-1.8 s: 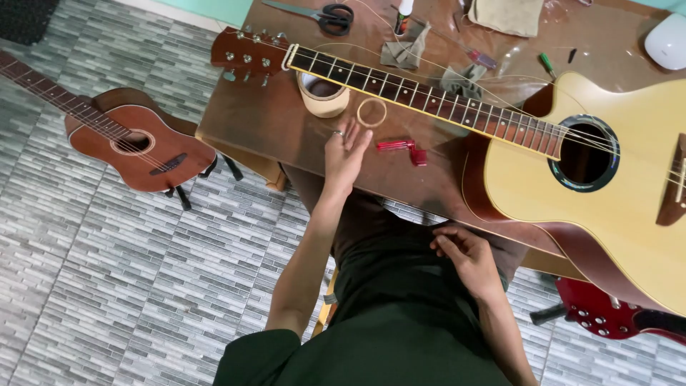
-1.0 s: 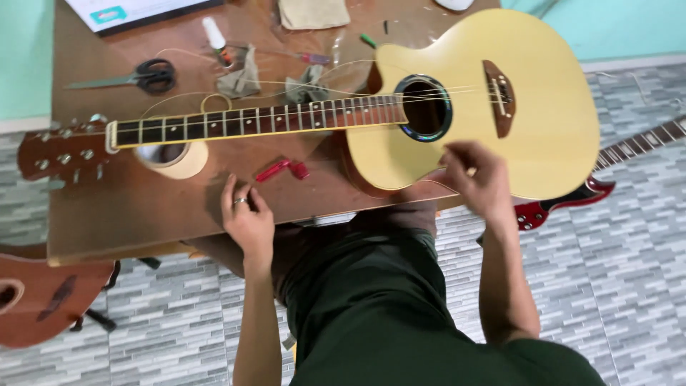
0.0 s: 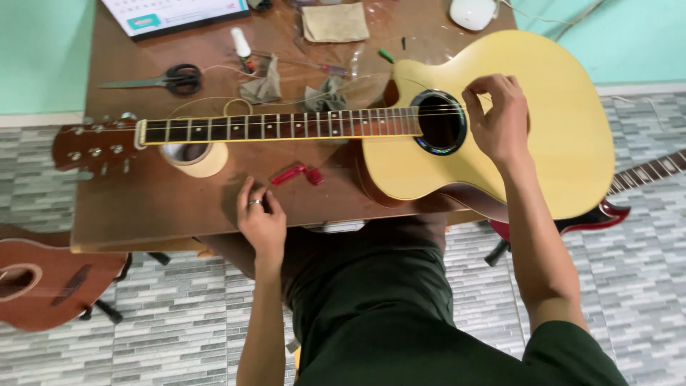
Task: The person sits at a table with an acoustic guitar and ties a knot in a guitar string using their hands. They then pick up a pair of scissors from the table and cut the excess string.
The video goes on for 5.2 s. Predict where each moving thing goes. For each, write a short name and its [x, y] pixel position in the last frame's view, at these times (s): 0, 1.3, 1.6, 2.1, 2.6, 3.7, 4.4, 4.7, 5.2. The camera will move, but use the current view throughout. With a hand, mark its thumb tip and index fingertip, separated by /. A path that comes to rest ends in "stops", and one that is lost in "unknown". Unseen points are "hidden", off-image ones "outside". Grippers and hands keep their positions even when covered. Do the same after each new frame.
long loose guitar string: hidden [485, 212] [384, 241] [384, 237] [383, 248] stops
left hand: [265, 191]/[265, 191] [371, 233]/[369, 224] [372, 250]/[378, 246] [381, 246]/[372, 212] [382, 257]/[375, 238] [379, 252]/[375, 243] stops
right hand: [466, 94]/[469, 91] [367, 256]/[371, 206] [395, 239]/[386, 243] [403, 238]/[396, 233] [387, 253]/[381, 249] [394, 246]/[387, 251] stops

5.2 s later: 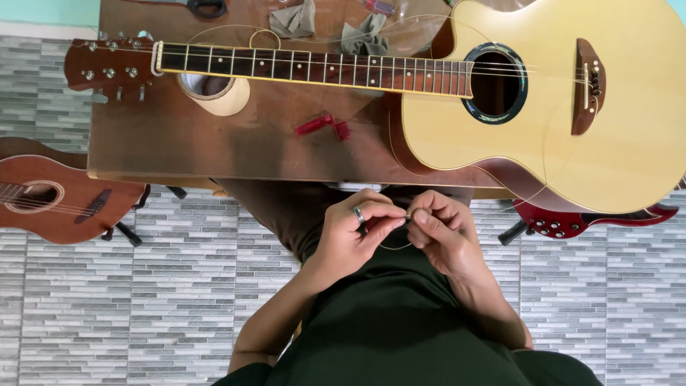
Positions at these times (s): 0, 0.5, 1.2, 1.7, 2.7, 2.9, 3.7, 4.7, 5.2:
long loose guitar string: [408, 219] [402, 221] [401, 216] [410, 216] [419, 223] [420, 225] [417, 225] [418, 237] [416, 223]
left hand: [402, 216]/[406, 213] [394, 214]/[387, 224] [391, 208]/[379, 219] [398, 215]/[398, 213] [401, 218]/[404, 221] [412, 223]/[418, 216] [408, 218]/[411, 224] [412, 231]/[410, 233] [398, 217]/[401, 217]
right hand: [415, 212]/[408, 214] [405, 219]/[412, 224] [406, 219]/[408, 219] [415, 223]/[419, 214] [432, 231]/[437, 213] [425, 225]/[426, 223] [427, 228]/[423, 227] [429, 245]/[423, 239] [432, 230]/[432, 221]

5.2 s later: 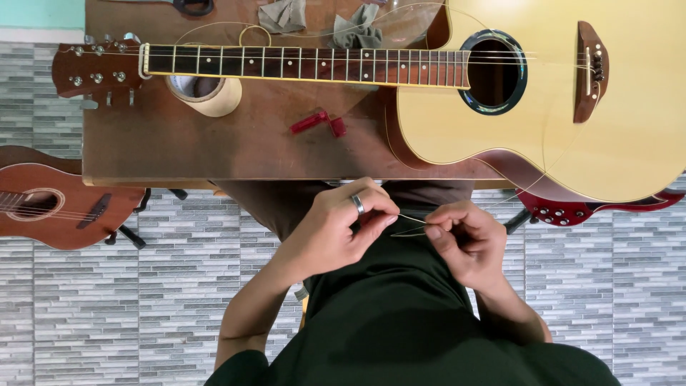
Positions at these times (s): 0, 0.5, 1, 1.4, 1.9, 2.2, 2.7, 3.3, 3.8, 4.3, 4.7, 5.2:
long loose guitar string: [413, 220] [412, 223] [412, 247] [417, 230] [418, 217] [423, 221] [415, 222] [411, 226] [415, 224] [411, 237] [411, 229] [413, 226]
left hand: [394, 215]/[397, 215] [399, 221]/[409, 222] [404, 242]/[406, 252] [407, 234]/[412, 231] [411, 221]/[407, 223] [407, 222]/[411, 216] [402, 221]/[411, 217] [397, 224]/[408, 231] [407, 228]/[412, 225] [407, 235]/[412, 236] [403, 229]/[411, 228] [408, 229]/[411, 222]
right hand: [430, 226]/[430, 216] [420, 227]/[419, 225] [415, 244]/[414, 246] [424, 235]/[424, 228] [423, 232]/[421, 228] [438, 220]/[438, 220] [425, 224]/[422, 225] [417, 229]/[416, 229] [422, 219]/[420, 220] [412, 235]/[414, 236] [417, 228]/[418, 226] [420, 221]/[418, 219]

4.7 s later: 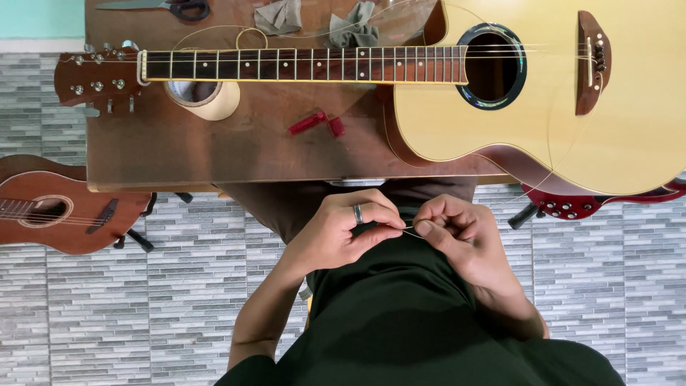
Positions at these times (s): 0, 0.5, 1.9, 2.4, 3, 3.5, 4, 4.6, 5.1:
long loose guitar string: [409, 228] [412, 225] [407, 221] [411, 223] [407, 216] [410, 220] [408, 219] [400, 228] [399, 206]
left hand: [401, 228]/[408, 228] [406, 228]/[409, 221] [389, 217]/[392, 218] [405, 227]/[404, 221] [394, 212]/[391, 212] [408, 221]/[405, 221] [397, 216]/[397, 215] [397, 227]/[393, 230] [373, 201]/[378, 193]
right hand: [416, 227]/[418, 225] [419, 220]/[418, 218] [418, 225]/[414, 221] [414, 228]/[416, 223] [418, 220]/[415, 218] [415, 227]/[416, 230] [419, 221]/[416, 222] [406, 230]/[403, 236] [405, 214]/[401, 212]

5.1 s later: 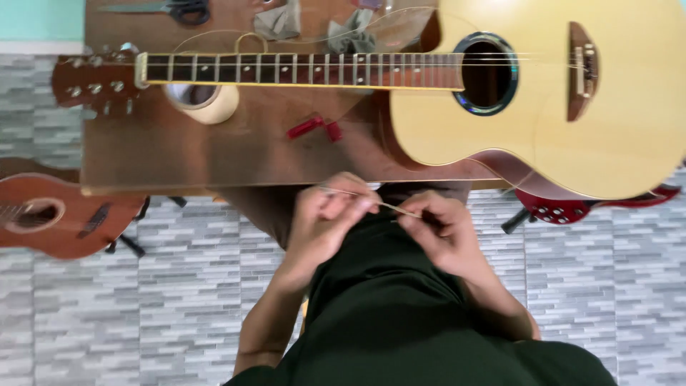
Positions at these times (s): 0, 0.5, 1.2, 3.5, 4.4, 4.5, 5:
long loose guitar string: [394, 208] [352, 204] [296, 155] [312, 183] [317, 245] [311, 256] [357, 215]
left hand: [370, 203]/[374, 195] [68, 229]/[67, 208] [46, 246]/[44, 223] unknown
right hand: [401, 216]/[397, 214] [484, 202]/[454, 175] [590, 76]/[591, 69] [624, 85]/[621, 82] [322, 269]/[311, 243] [323, 259]/[324, 267] [369, 212]/[368, 200]

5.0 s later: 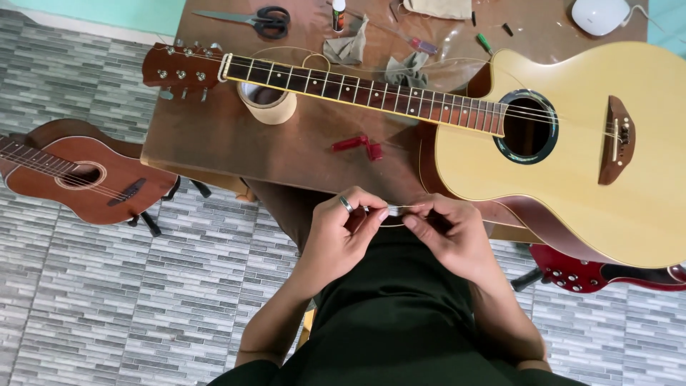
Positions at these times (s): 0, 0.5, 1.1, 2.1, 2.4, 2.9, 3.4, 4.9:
long loose guitar string: [394, 218] [396, 227] [391, 198] [405, 223] stops
left hand: [385, 208]/[386, 209] [390, 197]/[393, 189] [368, 185]/[387, 184] [389, 193]/[395, 192] [403, 200]/[404, 195] [404, 206]/[406, 214] [404, 198]/[406, 207] [399, 193]/[401, 197]
right hand: [404, 219]/[405, 209] [402, 214]/[403, 211] [407, 200]/[407, 204] [418, 202]/[411, 199] [430, 198]/[421, 197] [428, 202]/[417, 199] [420, 200]/[419, 193] [422, 182]/[419, 177]

